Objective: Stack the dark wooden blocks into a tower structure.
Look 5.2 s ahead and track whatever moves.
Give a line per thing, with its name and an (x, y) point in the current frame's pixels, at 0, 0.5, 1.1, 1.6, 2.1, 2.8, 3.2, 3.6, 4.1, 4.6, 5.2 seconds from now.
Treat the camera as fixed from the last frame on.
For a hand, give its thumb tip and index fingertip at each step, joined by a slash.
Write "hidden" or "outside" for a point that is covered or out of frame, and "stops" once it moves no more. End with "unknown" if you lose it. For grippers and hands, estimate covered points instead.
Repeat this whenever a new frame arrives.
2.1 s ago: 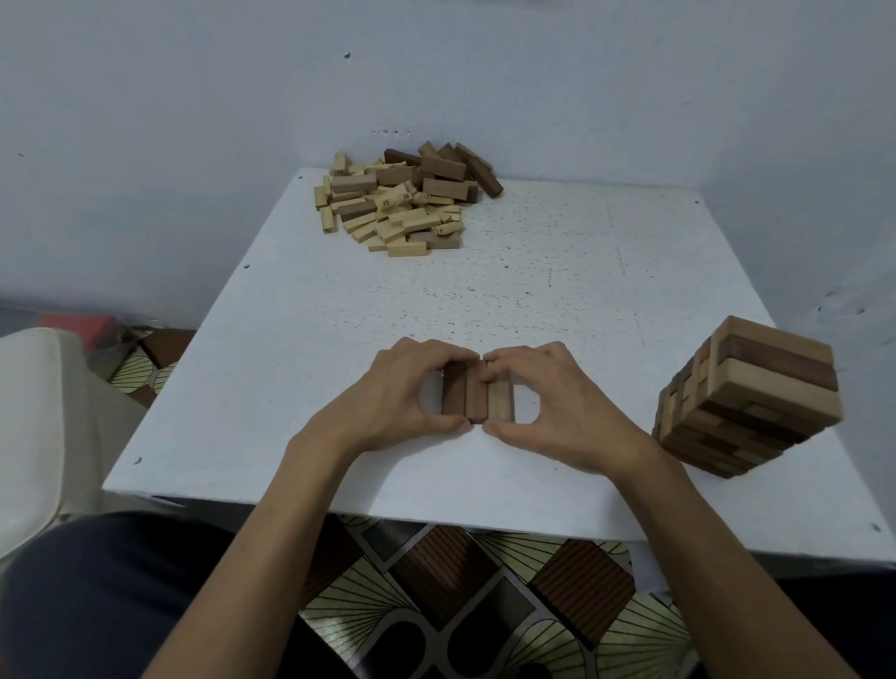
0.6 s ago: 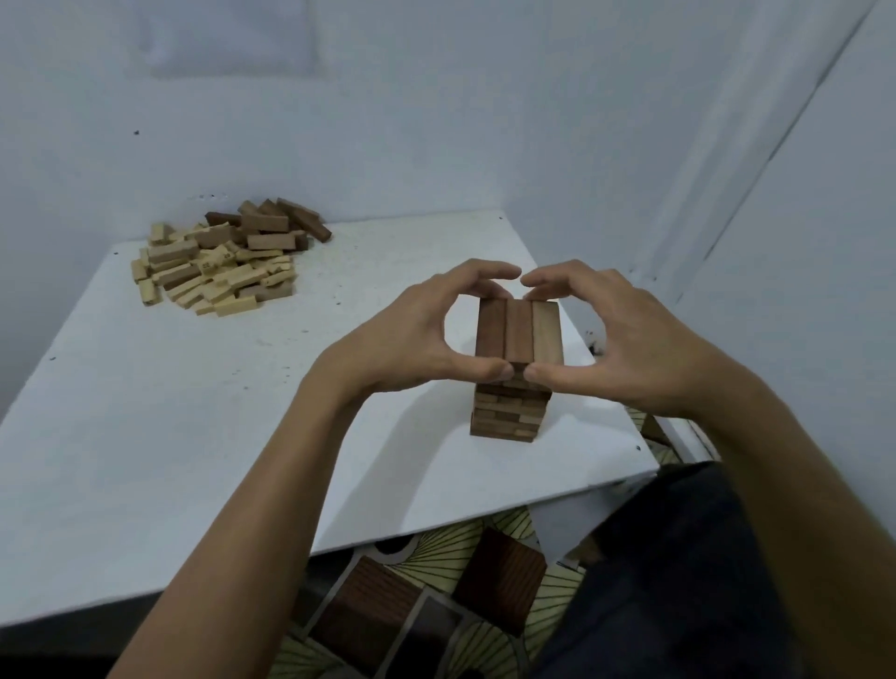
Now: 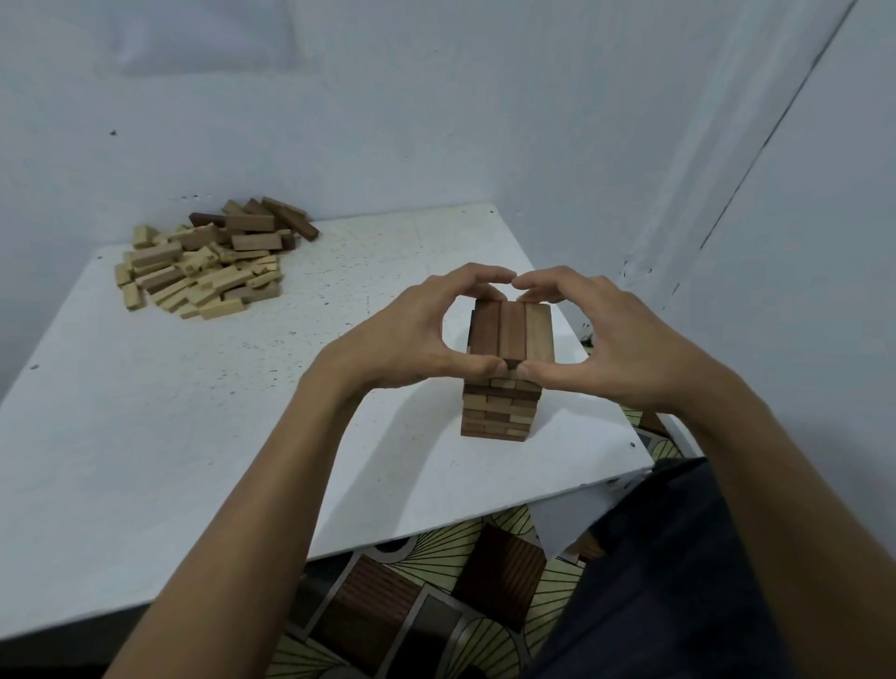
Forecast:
left hand: (498, 363)/(513, 278) (470, 290)/(470, 254) (465, 303)/(471, 273) (471, 308)/(474, 278) (453, 305)/(458, 270) (444, 345)/(494, 336) (446, 345)/(498, 341) (446, 340)/(503, 343) (449, 331)/(481, 301) (443, 324)/(465, 295) (456, 317)/(467, 282)
right hand: (520, 366)/(514, 280) (573, 306)/(578, 264) (561, 331)/(564, 289) (551, 335)/(550, 291) (565, 337)/(573, 293) (555, 365)/(520, 347) (555, 367)/(520, 349) (556, 361)/(521, 346) (561, 340)/(533, 317) (569, 338)/(546, 312) (561, 334)/(552, 298)

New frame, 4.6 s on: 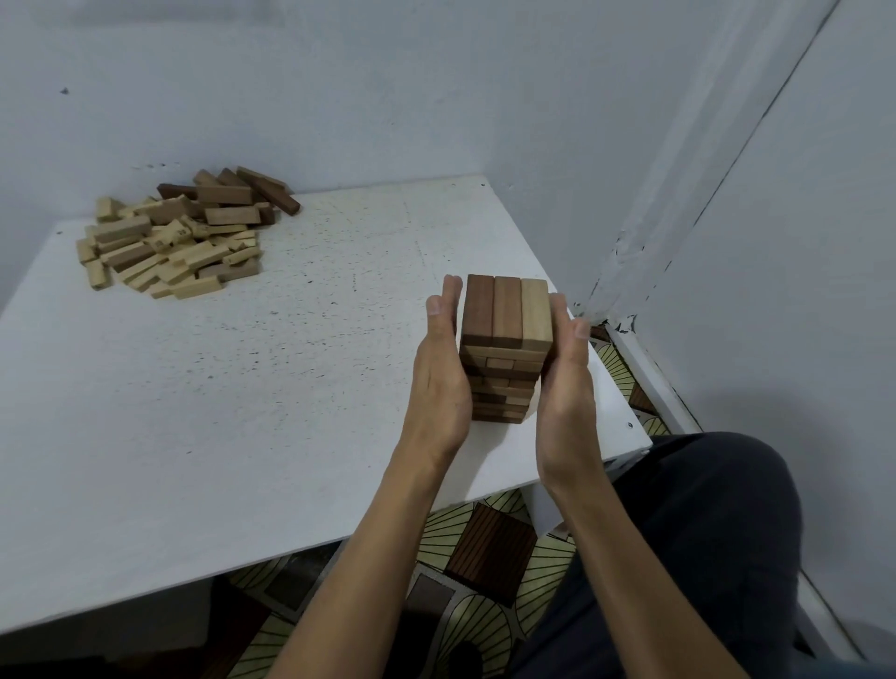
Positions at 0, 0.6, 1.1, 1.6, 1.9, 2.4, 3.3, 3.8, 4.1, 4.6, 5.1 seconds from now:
left hand: (437, 301)/(459, 270) (451, 293)/(462, 256) (490, 291)/(452, 243) (502, 365)/(482, 222) (497, 355)/(479, 223) (496, 350)/(478, 223) (494, 369)/(478, 245) (485, 382)/(474, 259) (479, 394)/(473, 275) (481, 394)/(472, 279) (476, 407)/(474, 304)
right hand: (573, 314)/(545, 288) (565, 310)/(552, 273) (543, 315)/(566, 264) (516, 374)/(542, 238) (516, 359)/(546, 238) (512, 357)/(541, 238) (510, 372)/(537, 256) (509, 388)/(530, 275) (508, 396)/(525, 290) (506, 399)/(523, 294) (504, 416)/(518, 314)

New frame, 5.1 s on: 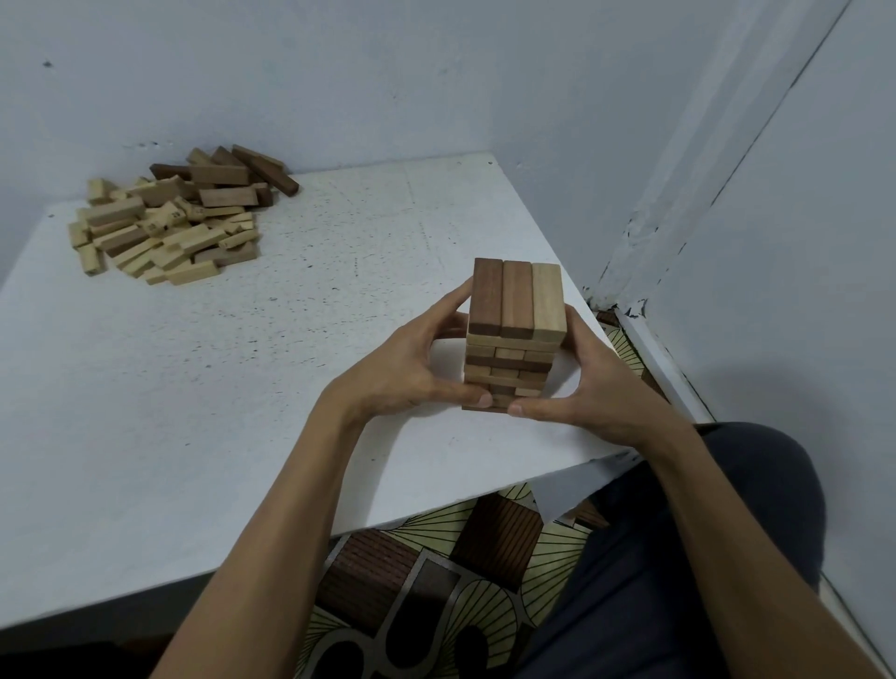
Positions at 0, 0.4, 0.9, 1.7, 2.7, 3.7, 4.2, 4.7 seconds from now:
dark brown wooden block: (279, 179) (279, 179) (279, 179) (279, 179) (279, 179) (271, 174) (271, 233) (295, 355)
tan wooden block: (228, 196) (228, 196) (228, 196) (228, 196) (228, 196) (240, 188) (225, 224) (241, 359)
medium brown wooden block: (220, 174) (220, 174) (220, 174) (220, 174) (220, 174) (231, 168) (211, 210) hidden
left hand: (483, 398)/(481, 289) (484, 402)/(482, 294) (485, 409)/(485, 304) (488, 414)/(471, 301) (215, 296)/(216, 264) (232, 186)/(235, 177) (232, 232)/(222, 228) (233, 333)/(240, 356)
right hand: (513, 408)/(528, 300) (515, 410)/(527, 305) (511, 416)/(526, 316) (518, 415)/(558, 307) (253, 250)/(253, 229) (281, 183)/(277, 172) (272, 244)/(275, 242) (299, 368)/(312, 370)

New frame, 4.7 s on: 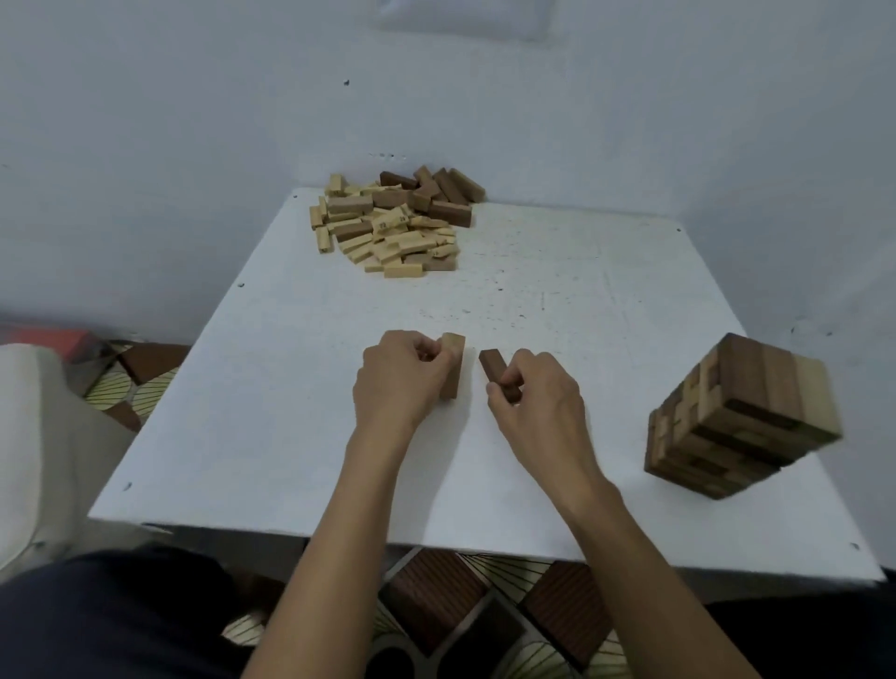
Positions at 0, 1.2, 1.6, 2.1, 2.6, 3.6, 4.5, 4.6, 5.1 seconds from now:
dark brown wooden block: (497, 371) (469, 387) (472, 387) (486, 423) (484, 434) (484, 431) (492, 425) (506, 419) (777, 386)
tan wooden block: (451, 361) (450, 370) (455, 374) (480, 403) (481, 412) (484, 409) (491, 402) (507, 392) (782, 353)
medium brown wooden block: hidden (431, 357) (439, 357) (480, 384) (487, 394) (482, 392) (489, 382) (505, 369) (783, 325)
left hand: (454, 336)/(447, 357) (431, 385)/(437, 372) (478, 409)/(450, 389) (465, 440)/(472, 390) (472, 448)/(450, 363) (469, 448)/(442, 358) (465, 440)/(459, 321) (473, 430)/(470, 301) (711, 392)/(736, 241)
right hand: (495, 383)/(510, 389) (486, 391)/(473, 373) (486, 389)/(468, 354) (493, 432)/(474, 368) (499, 447)/(514, 364) (500, 438)/(529, 366) (510, 439)/(511, 344) (524, 429)/(527, 325) (801, 415)/(849, 255)

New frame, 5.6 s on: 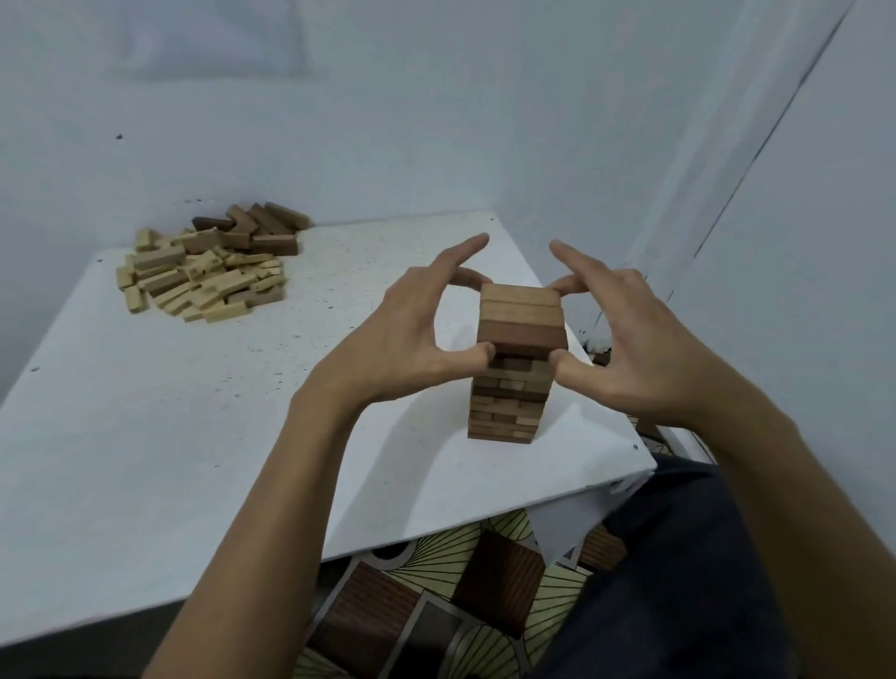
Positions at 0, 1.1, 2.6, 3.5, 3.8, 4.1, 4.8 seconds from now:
left hand: (486, 347)/(484, 236) (460, 294)/(463, 262) (513, 372)/(503, 218) (508, 374)/(500, 232) (508, 369)/(500, 233) (509, 368)/(502, 236) (507, 379)/(505, 236)
right hand: (546, 350)/(551, 241) (580, 314)/(578, 273) (542, 379)/(524, 229) (524, 370)/(517, 234) (525, 368)/(516, 237) (522, 366)/(514, 240) (524, 380)/(514, 245)

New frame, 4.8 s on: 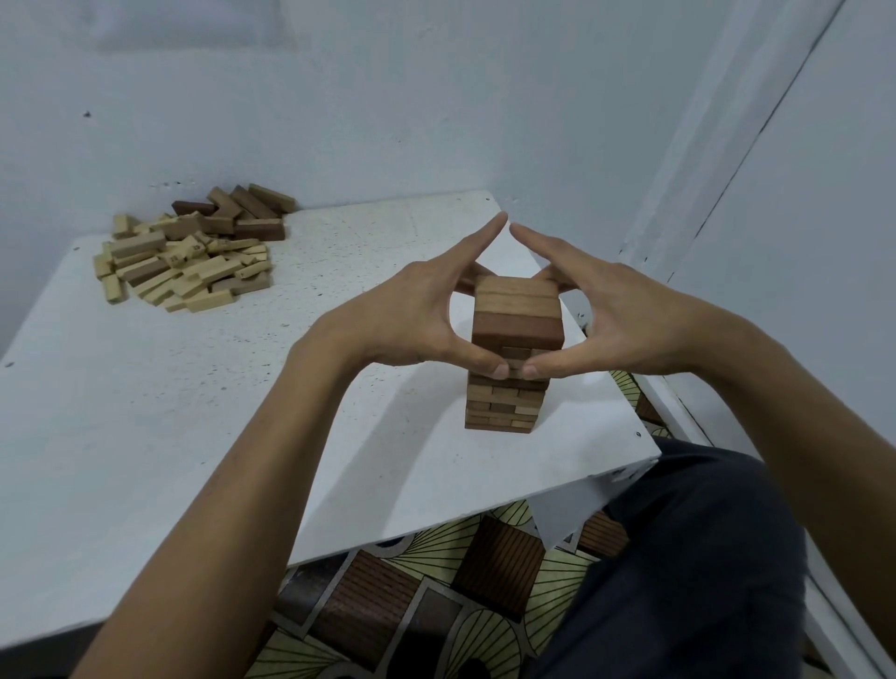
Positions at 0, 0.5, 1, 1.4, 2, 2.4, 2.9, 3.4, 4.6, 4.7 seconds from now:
dark brown wooden block: (259, 228) (259, 228) (259, 228) (259, 228) (259, 228) (259, 227) (261, 225) (247, 223) (276, 414) (278, 416)
pair of brown wooden blocks: (195, 225) (195, 225) (195, 225) (194, 221) (192, 217) (203, 229) (209, 220) (185, 233) (249, 405) (250, 411)
left hand: (505, 368)/(502, 214) (499, 368)/(500, 218) (450, 289)/(428, 185) (234, 246)/(235, 208) (170, 211)/(189, 211) (178, 214)/(197, 217) (188, 209)/(193, 216) (152, 231)/(169, 241) (243, 423)/(245, 405) (246, 431)/(244, 412)
right hand: (524, 369)/(511, 224) (527, 371)/(506, 225) (439, 255)/(432, 167) (258, 156)/(261, 127) (267, 223)/(268, 212) (268, 229)/(271, 222) (271, 229)/(272, 218) (256, 226)/(255, 212) (283, 415)/(275, 395) (282, 425)/(278, 394)

